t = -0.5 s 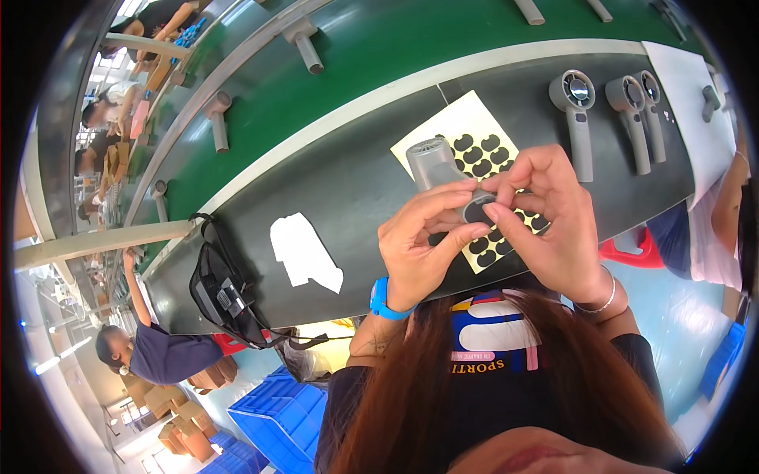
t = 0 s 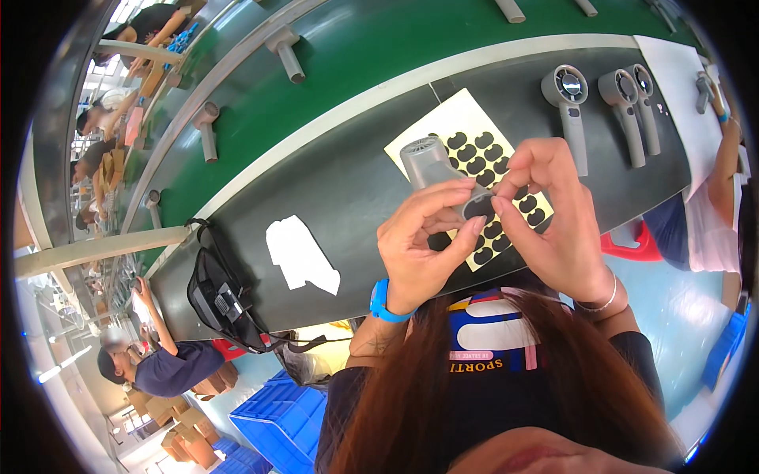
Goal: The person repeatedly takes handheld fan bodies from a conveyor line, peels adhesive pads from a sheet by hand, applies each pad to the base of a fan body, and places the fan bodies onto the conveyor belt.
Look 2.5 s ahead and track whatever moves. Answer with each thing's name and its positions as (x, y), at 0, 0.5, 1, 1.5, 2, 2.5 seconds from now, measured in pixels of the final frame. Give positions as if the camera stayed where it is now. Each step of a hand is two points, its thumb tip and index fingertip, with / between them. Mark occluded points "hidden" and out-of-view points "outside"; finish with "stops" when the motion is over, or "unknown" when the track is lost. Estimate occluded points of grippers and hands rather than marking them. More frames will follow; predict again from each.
gray handheld fan body: (439, 174) (438, 176) (402, 178) (386, 177) (330, 11) (329, 25)
black oval adhesive pad: (479, 206) (482, 210) (427, 205) (395, 192) hidden hidden
left hand: (473, 223)/(464, 189) (476, 224)/(467, 191) (426, 215)/(414, 185) (414, 212)/(387, 166) (365, 49)/(359, 41) (432, 26)/(453, 11)
right hand: (506, 200)/(516, 163) (508, 205)/(514, 161) (479, 218)/(506, 158) unknown

